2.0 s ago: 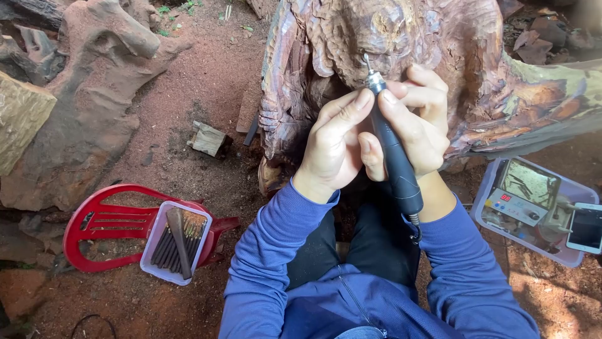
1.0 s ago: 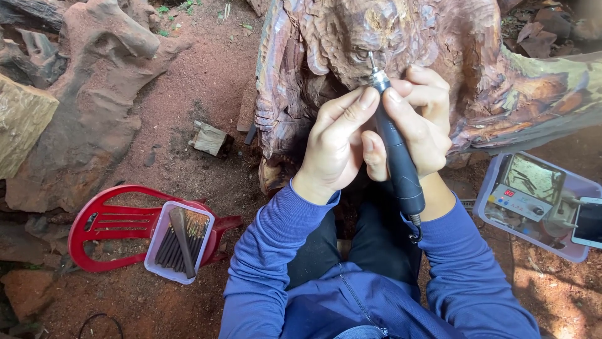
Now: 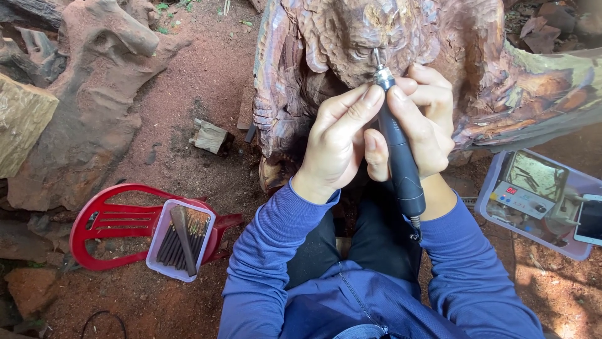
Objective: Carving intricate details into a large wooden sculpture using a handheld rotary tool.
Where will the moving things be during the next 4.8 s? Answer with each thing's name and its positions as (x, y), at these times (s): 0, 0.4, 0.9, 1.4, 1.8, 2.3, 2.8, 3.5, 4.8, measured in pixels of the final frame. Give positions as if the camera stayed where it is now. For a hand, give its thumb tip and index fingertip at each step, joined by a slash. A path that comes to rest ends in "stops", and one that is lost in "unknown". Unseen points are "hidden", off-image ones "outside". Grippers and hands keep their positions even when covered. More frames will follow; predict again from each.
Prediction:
black handheld rotary tool: (399, 144) (392, 145) (404, 149) (468, 126) (468, 124) (470, 125) (470, 125) (474, 125) (480, 122)
left hand: (378, 89)/(397, 89) (375, 86)/(395, 86) (382, 95)/(400, 90) (419, 85)/(442, 76) (415, 84)/(439, 76) (419, 84)/(444, 77) (418, 85)/(441, 81) (425, 82)/(447, 81) (431, 76)/(454, 74)
right hand: (361, 135)/(387, 88) (356, 138)/(379, 91) (365, 141)/(391, 95) (434, 117)/(449, 66) (430, 112)/(439, 66) (435, 115)/(445, 68) (435, 113)/(448, 67) (438, 112)/(451, 66) (446, 105)/(460, 61)

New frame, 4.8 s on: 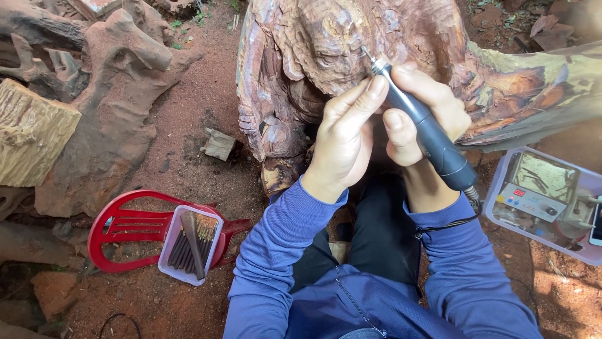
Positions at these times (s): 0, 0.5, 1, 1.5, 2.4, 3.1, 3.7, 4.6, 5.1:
black handheld rotary tool: (425, 126) (426, 125) (425, 124) (422, 125) (397, 134) (406, 136) (401, 138) (396, 137) (396, 138)
left hand: (376, 86)/(398, 83) (379, 85)/(400, 81) (380, 86)/(402, 76) (380, 85)/(402, 78) (372, 88)/(402, 73) (369, 94)/(386, 83) (364, 91)/(383, 84) stops
right hand: (391, 112)/(402, 71) (393, 110)/(405, 68) (392, 110)/(407, 67) (392, 111)/(405, 69) (362, 120)/(383, 81) (371, 125)/(385, 81) (363, 128)/(375, 82) (358, 120)/(372, 81) (360, 121)/(373, 82)

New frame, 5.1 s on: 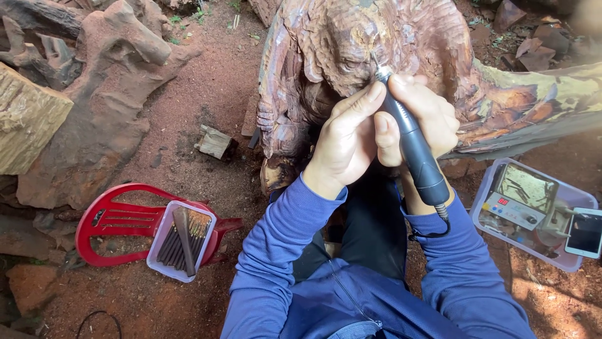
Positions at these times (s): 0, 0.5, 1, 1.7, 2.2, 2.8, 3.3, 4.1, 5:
black handheld rotary tool: (411, 137) (397, 137) (395, 144) (394, 144) (393, 195) (385, 144) (391, 142) stops
left hand: (381, 84)/(401, 80) (366, 91)/(384, 88) (362, 95)/(381, 96) (363, 93)/(383, 93) (364, 152)/(379, 153) (356, 99)/(373, 98) (364, 97)/(381, 97) (362, 94)/(378, 96) (364, 105)/(380, 102)
right hand: (377, 117)/(393, 80) (359, 121)/(375, 82) (359, 124)/(373, 87) (359, 121)/(375, 86) (354, 175)/(368, 143) (350, 123)/(366, 84) (355, 123)/(370, 85) (355, 118)/(373, 79) (359, 122)/(374, 86)

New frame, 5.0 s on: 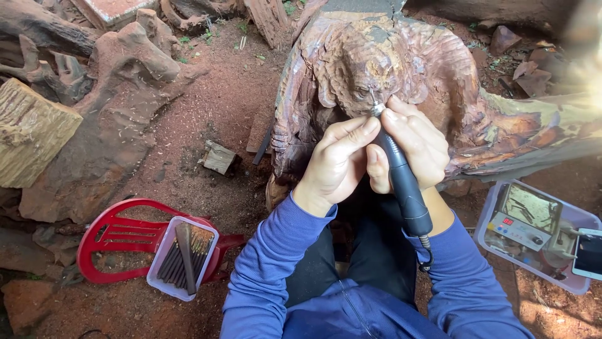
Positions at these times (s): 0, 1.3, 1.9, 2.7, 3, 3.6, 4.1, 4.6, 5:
black handheld rotary tool: (398, 169) (401, 171) (388, 169) (387, 168) (389, 171) (423, 181) (409, 162) stops
left hand: (369, 130)/(385, 127) (372, 132)/(388, 129) (362, 121)/(376, 123) (361, 122)/(374, 124) (363, 124)/(376, 127) (403, 133)/(420, 127) (391, 114)/(403, 120) (391, 113)/(405, 114) (392, 110)/(407, 111)
right hand: (368, 148)/(382, 116) (370, 149)/(384, 116) (352, 148)/(369, 112) (350, 148)/(367, 112) (354, 149)/(370, 117) (390, 164)/(412, 128) (380, 135)/(399, 103) stops

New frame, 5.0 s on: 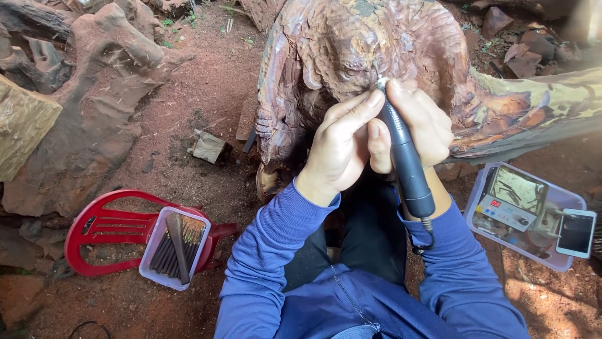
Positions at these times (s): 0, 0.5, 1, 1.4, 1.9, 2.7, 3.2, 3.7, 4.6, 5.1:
black handheld rotary tool: (403, 148) (413, 145) (410, 147) (407, 148) (411, 147) (403, 146) (405, 149) (391, 146) (382, 188) (375, 170)
left hand: (382, 92)/(398, 93) (375, 99)/(392, 92) (374, 100)/(391, 93) (374, 102)/(390, 97) (375, 103)/(392, 97) (369, 98)/(386, 96) (368, 103)/(384, 98) (355, 99)/(369, 105) (363, 145)/(389, 149) (371, 137)/(393, 136)
right hand: (369, 120)/(387, 82) (377, 120)/(387, 82) (370, 121)/(383, 83) (371, 120)/(384, 82) (372, 124)/(382, 87) (367, 122)/(383, 85) (367, 128)/(381, 90) (355, 126)/(371, 82) (351, 193)/(368, 153) (368, 183)/(386, 133)

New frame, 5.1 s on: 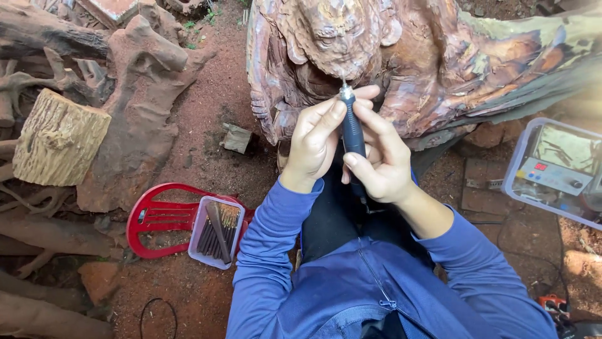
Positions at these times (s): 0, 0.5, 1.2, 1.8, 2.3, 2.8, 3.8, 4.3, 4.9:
black handheld rotary tool: (353, 138) (334, 133) (335, 134) (332, 134) (357, 146) (411, 136) (392, 99) (402, 91) (416, 71)
left hand: (342, 106)/(367, 104) (325, 90)/(348, 108) (323, 95)/(351, 95) (324, 92)/(347, 107) (330, 119)/(355, 105) (356, 105)/(381, 92) (334, 81)/(352, 70) (338, 81)/(354, 67) (341, 74)/(355, 67)
right hand: (350, 152)/(360, 101) (329, 149)/(348, 90) (331, 149)/(348, 91) (329, 149)/(348, 93) (359, 159)/(351, 111) (390, 153)/(391, 111) (352, 97)/(350, 63) (362, 87)/(358, 58) (377, 75)/(371, 40)

